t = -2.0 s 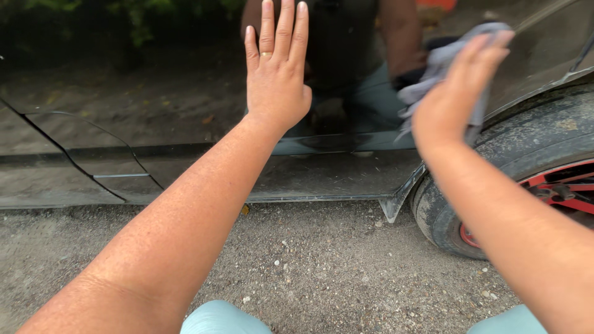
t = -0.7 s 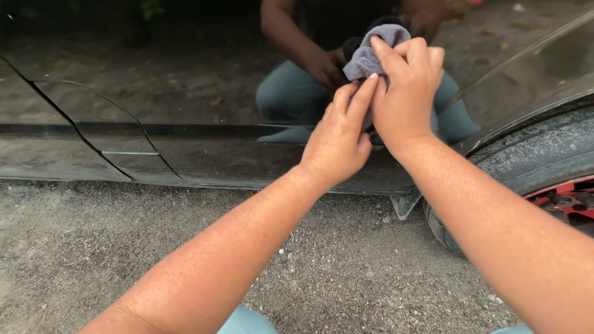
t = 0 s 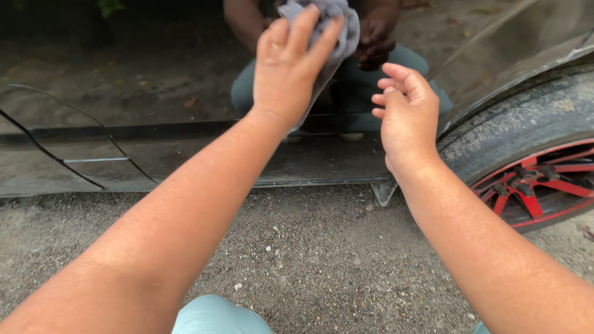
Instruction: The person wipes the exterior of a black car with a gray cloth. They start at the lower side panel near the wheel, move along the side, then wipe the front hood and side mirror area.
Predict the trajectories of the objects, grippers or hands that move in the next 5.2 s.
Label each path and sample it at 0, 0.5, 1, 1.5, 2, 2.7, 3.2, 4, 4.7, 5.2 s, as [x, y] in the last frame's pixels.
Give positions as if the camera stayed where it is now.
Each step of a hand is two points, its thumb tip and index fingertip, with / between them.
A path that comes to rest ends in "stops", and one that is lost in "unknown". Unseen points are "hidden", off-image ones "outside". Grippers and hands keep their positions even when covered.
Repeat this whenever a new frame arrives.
gray cloth: [323, 32] [355, 29] [307, 125] [347, 115] [263, 132] [347, 139] [324, 156] [381, 132] [387, 139] [383, 152]
left hand: [312, 54]/[337, 20] [349, 59]/[376, 26] [306, 144]/[330, 128] [351, 134]/[369, 116] [254, 149]/[281, 129] [352, 154]/[370, 142] [330, 172]/[349, 159] [388, 150]/[403, 137] [398, 155]/[411, 141] [391, 165]/[405, 150]
right hand: [388, 88]/[382, 67] [395, 92]/[389, 72] [402, 109]/[393, 91] [412, 110]/[404, 92] [402, 112]/[392, 94] [445, 117]/[437, 101] [449, 124]/[442, 105] [476, 119]/[471, 101] [500, 127]/[494, 107] [490, 135]/[484, 117]

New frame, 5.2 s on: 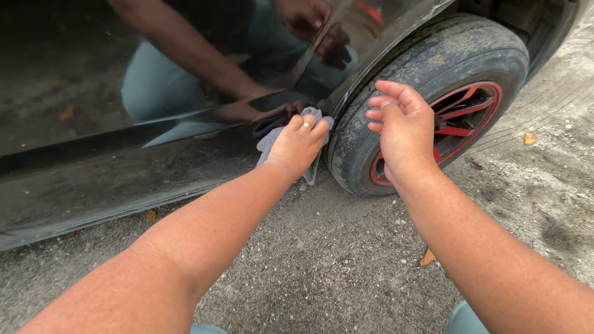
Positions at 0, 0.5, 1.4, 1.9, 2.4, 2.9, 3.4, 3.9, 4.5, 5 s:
gray cloth: [297, 135] [271, 119] [161, 14] [259, 25] [172, 48] outside [186, 28] [215, 24] [250, 72] [86, 27]
left hand: [308, 147]/[318, 128] [279, 130]/[295, 107] [164, 45]/outside [270, 48]/[287, 5] [170, 66]/[183, 13] [183, 17]/outside [184, 47]/outside [214, 49]/outside [261, 83]/[278, 52] [91, 55]/outside
right hand: [384, 103]/[376, 85] [363, 94]/[353, 76] [305, 58]/[293, 39] [301, 61]/[288, 44] [302, 67]/[290, 49] [289, 68]/[276, 50] [291, 69]/[278, 52] [303, 74]/[290, 56] [316, 79]/[306, 60] [297, 80]/[284, 62]

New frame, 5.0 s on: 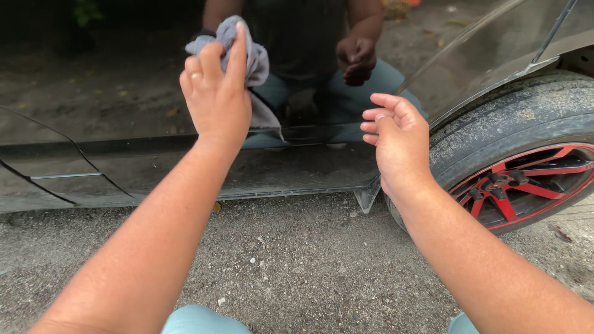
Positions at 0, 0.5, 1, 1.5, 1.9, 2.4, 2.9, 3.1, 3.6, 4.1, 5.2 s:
gray cloth: [237, 58] [182, 73] [221, 60] [258, 90] [255, 95] [189, 112] [278, 124] [289, 131] [300, 93] [286, 41] [309, 69]
left hand: [232, 76]/[244, 34] [185, 96]/[178, 49] [221, 85]/[223, 35] [251, 102]/[268, 67] [251, 111]/[263, 74] [196, 129]/[172, 83] [277, 145]/[287, 108] [288, 142]/[308, 111] [295, 104]/[313, 72] [281, 60]/[298, 12] [306, 85]/[331, 50]
right hand: [380, 114]/[372, 98] [376, 120]/[367, 104] [371, 122]/[362, 105] [366, 125]/[357, 109] [363, 129]/[355, 112] [361, 129]/[352, 114] [365, 132]/[357, 115] [367, 132]/[359, 115] [366, 131]/[358, 115] [367, 129]/[359, 113] [373, 129]/[364, 112]

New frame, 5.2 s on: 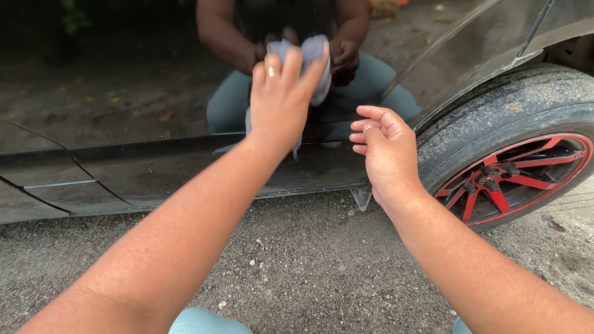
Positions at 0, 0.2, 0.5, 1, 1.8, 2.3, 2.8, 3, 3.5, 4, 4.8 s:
gray cloth: [302, 70] [295, 97] [278, 59] [286, 68] [304, 82] [321, 130] [318, 88] [351, 99] [417, 71] [478, 56] [417, 111]
left hand: [299, 85]/[322, 50] [292, 103]/[316, 73] [274, 76]/[295, 40] [281, 92]/[303, 57] [305, 99]/[322, 67] [329, 105]/[325, 92] [288, 120]/[293, 69] [292, 146]/[304, 96] [302, 125]/[318, 68] [286, 121]/[315, 69] [292, 129]/[314, 71]
right hand: [367, 126]/[357, 110] [369, 126]/[359, 111] [362, 131]/[353, 115] [358, 127]/[353, 105] [339, 128]/[345, 83] [323, 144]/[331, 104] [335, 102]/[315, 69] [358, 106]/[357, 72] [411, 88]/[467, 57] [501, 48]/[499, 33] [481, 94]/[436, 87]

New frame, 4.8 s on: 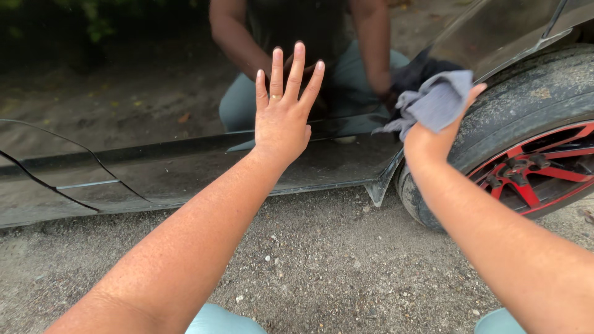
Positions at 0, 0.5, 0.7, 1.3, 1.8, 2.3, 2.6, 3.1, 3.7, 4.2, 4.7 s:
gray cloth: [432, 102] [433, 95] [420, 118] [357, 174] [394, 97] [427, 62] [461, 27] [439, 24] [407, 47] [421, 42] [469, 26]
left hand: [302, 125]/[322, 65] [299, 147]/[314, 103] [294, 158]/[304, 122] [288, 160]/[300, 128] [294, 158]/[302, 127] [315, 114]/[328, 75] [318, 104]/[336, 62] [305, 94]/[323, 35] [298, 96]/[322, 36] stops
right hand: [502, 81]/[452, 75] [438, 85]/[456, 79] [413, 117]/[436, 106] [368, 161]/[369, 168] [409, 84]/[422, 87] [469, 39]/[465, 41] outside/[495, 0] [425, 29]/outside [393, 57]/[446, 15] [398, 52]/[465, 5] [447, 26]/outside

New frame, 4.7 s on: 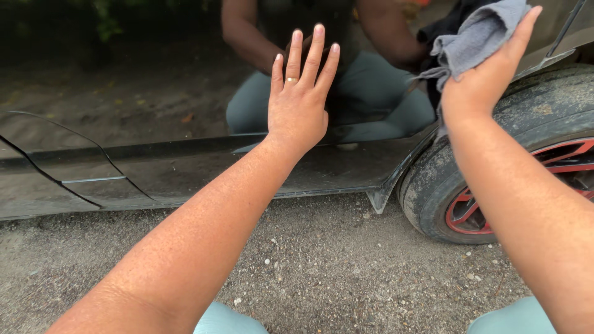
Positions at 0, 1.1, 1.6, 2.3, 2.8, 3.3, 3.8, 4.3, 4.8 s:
gray cloth: [475, 42] [392, 40] [432, 31] [455, 13] [456, 3] outside [410, 33] [391, 45] [414, 22]
right hand: [455, 42]/[523, 4] [386, 72]/[384, 39] [425, 61]/[432, 22] [461, 22]/outside unknown

